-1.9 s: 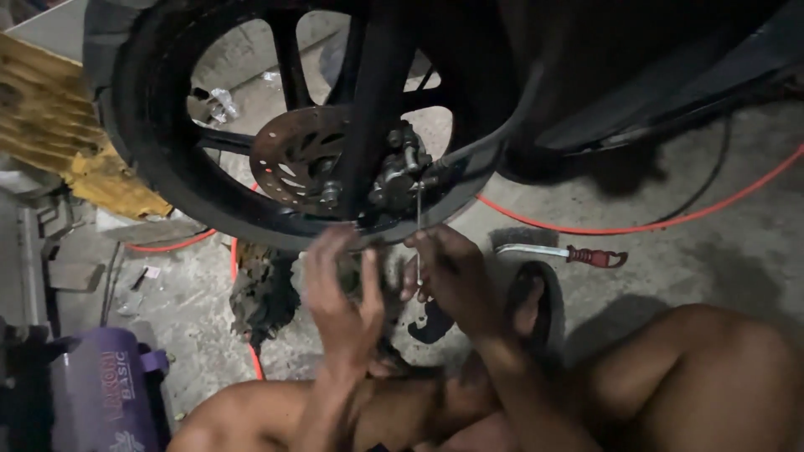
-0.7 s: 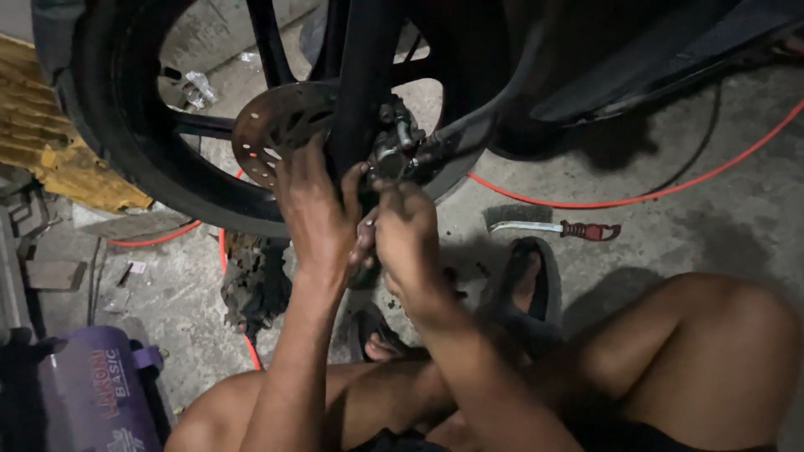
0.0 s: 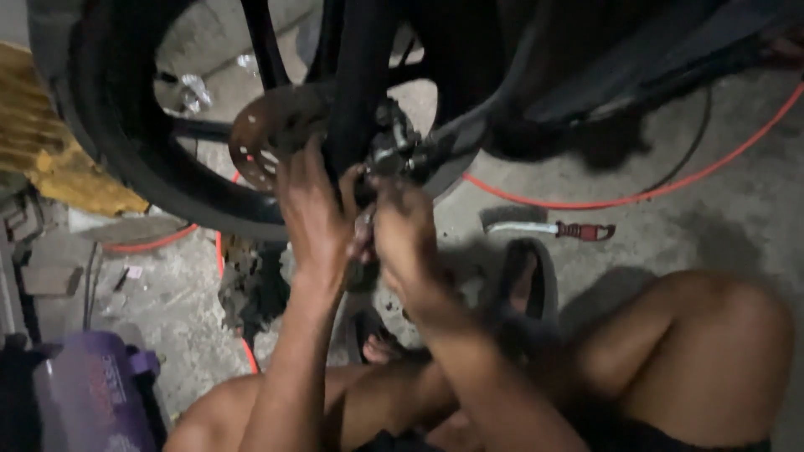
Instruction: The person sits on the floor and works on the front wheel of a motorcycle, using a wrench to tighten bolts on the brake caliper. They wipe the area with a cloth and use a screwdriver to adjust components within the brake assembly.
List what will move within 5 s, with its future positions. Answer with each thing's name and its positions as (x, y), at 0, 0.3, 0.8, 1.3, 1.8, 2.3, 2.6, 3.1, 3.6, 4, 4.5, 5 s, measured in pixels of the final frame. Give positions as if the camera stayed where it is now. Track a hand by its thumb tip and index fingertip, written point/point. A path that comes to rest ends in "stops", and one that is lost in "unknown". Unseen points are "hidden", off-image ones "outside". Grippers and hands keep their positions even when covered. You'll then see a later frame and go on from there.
small silver wrench: (373, 217) (371, 215) (382, 210) (391, 216) (406, 225) (495, 169) hidden hidden hidden hidden hidden hidden
left hand: (361, 166)/(319, 137) (363, 167)/(320, 135) (362, 171)/(318, 137) (354, 165)/(311, 131) (347, 162)/(314, 122) (330, 169)/(290, 136) (293, 126)/(293, 124) (285, 89)/(300, 102) (290, 89)/(309, 100) (293, 89)/(312, 101) (265, 67)/(304, 92) (262, 64)/(290, 144)
right hand: (386, 179)/(367, 182) (384, 180)/(367, 183) (390, 182)/(373, 178) (393, 202)/(375, 207) (407, 226)/(388, 232) (512, 184)/(503, 196) (474, 153)/(476, 167) (462, 157)/(469, 156) (457, 155)/(454, 150) (466, 153)/(467, 150) (460, 157)/(466, 159) (464, 153)/(471, 163)

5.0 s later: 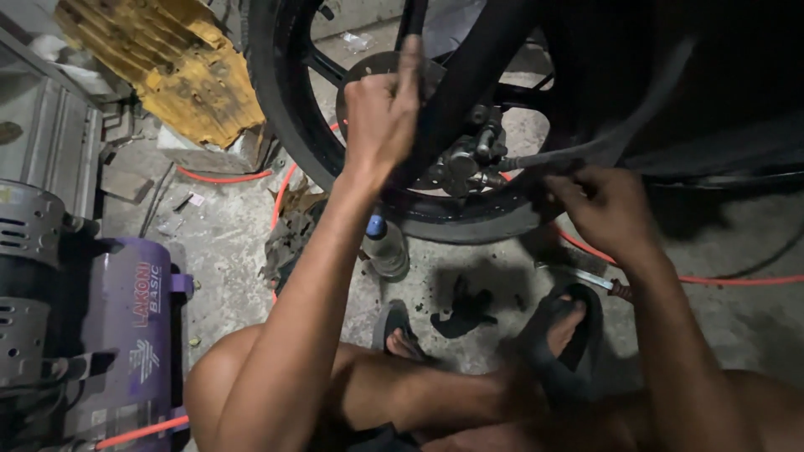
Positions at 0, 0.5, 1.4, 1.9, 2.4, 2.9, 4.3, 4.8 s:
left hand: (419, 45)/(404, 126) (437, 33)/(421, 121) (436, 39)/(417, 126) (429, 41)/(415, 130) (408, 38)/(426, 117) (389, 55)/(450, 97) (426, 49)/(421, 127) (427, 50)/(422, 125)
right hand: (556, 184)/(558, 196) (550, 189)/(552, 201) (544, 185)/(543, 184) (545, 187)/(549, 192) (546, 189)/(548, 197) (550, 187)/(550, 185) (549, 186)/(553, 188) (545, 184)/(545, 191)

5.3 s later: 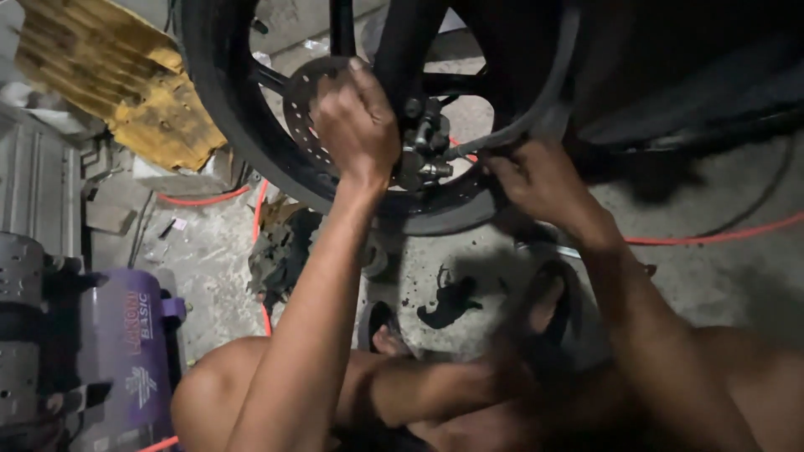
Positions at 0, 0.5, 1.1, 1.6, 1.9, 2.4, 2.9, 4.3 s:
small silver wrench: hidden (512, 162) (456, 186) (447, 186) (447, 189) (444, 189) (438, 188) (413, 206)
right hand: (494, 165)/(488, 168) (524, 173)/(525, 191) (464, 194)/(462, 214) (461, 197)/(457, 223) (457, 195)/(454, 223) (456, 196)/(448, 220) (450, 202)/(440, 228) (428, 181)/(412, 198)

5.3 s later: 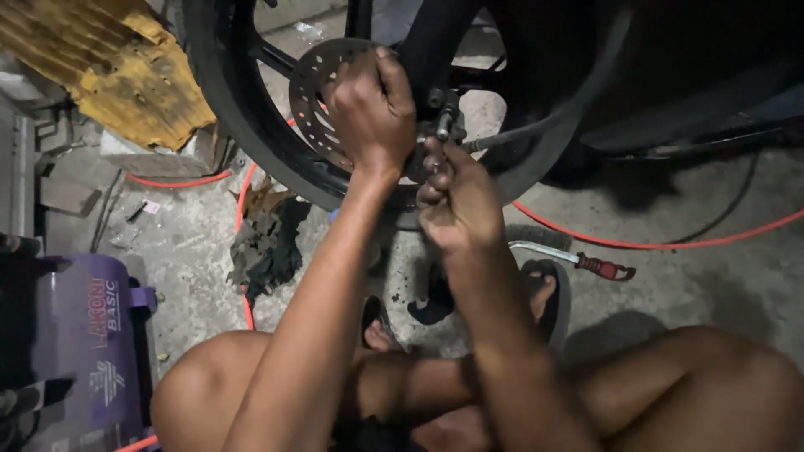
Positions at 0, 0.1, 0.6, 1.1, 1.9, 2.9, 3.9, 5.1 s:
small silver wrench: (435, 173) (435, 178) (428, 191) (435, 192) (438, 199) (457, 185) (445, 181) (424, 210)
right hand: (448, 148)/(435, 145) (446, 148)/(435, 146) (447, 163)/(427, 171) (448, 180)/(425, 195) (455, 172)/(435, 191) (464, 196)/(463, 234) (449, 185)/(439, 217) (444, 174)/(425, 197)

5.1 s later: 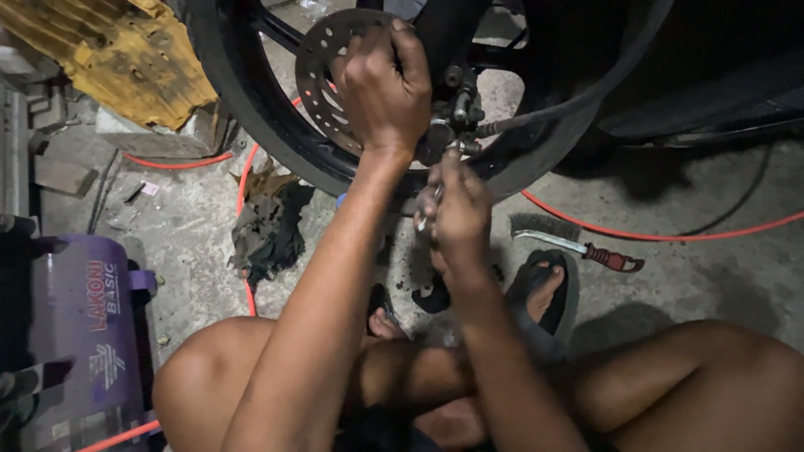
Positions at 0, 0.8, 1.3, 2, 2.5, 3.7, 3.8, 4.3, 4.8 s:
small silver wrench: (436, 192) (447, 197) (468, 237) (497, 273) (500, 263) (511, 224) (511, 226) (505, 249) (530, 248)
small black cloth: (432, 296) (432, 296) (432, 296) (432, 296) (455, 283) (477, 238) (481, 240) (450, 240) (482, 245)
left hand: (399, 27)/(405, 40) (392, 42)/(387, 41) (454, 255)/(454, 237) (427, 237)/(434, 241) (440, 276)/(435, 281) (471, 251)/(455, 222) (474, 253)/(463, 224) (463, 244)/(462, 220) (448, 265)/(470, 267)
right hand: (458, 155)/(438, 179) (456, 181)/(442, 210) (479, 274)/(470, 258) (506, 306)/(504, 282) (534, 290)/(528, 277) (513, 240)/(511, 244) (513, 240)/(514, 242) (510, 256)/(506, 255) (521, 250)/(516, 251)

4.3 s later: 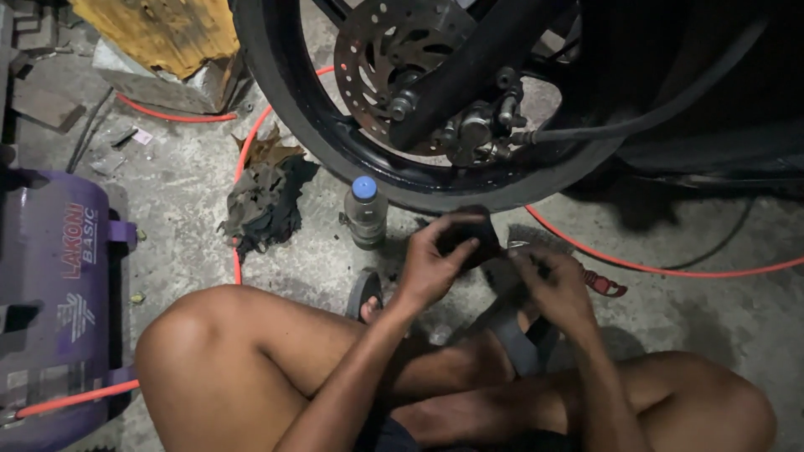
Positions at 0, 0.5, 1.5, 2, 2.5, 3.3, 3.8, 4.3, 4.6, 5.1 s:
small silver wrench: (513, 255) (535, 257) (521, 253) (481, 228) (485, 196) (480, 204) (463, 212) (475, 191) (484, 198) (477, 204)
small black cloth: (471, 237) (500, 247) (488, 234) (477, 194) (474, 171) (483, 160) (471, 163) (461, 168) (469, 166) (467, 163)
left hand: (478, 244)/(481, 220) (467, 261)/(492, 266) (491, 224)/(485, 218) (485, 192)/(481, 179) (483, 169)/(484, 145) (420, 139)/(421, 126) (410, 150)/(406, 134) (415, 159)/(411, 138) (407, 153)/(402, 132) (410, 154)/(403, 133)
right hand: (517, 262)/(511, 261) (527, 258)/(521, 258) (510, 253)/(520, 222) (493, 199)/(470, 235) (491, 161)/(467, 179) (506, 153)/(475, 195) (492, 167)/(468, 193) (505, 148)/(477, 175) (504, 148)/(481, 160) (491, 154)/(472, 166)

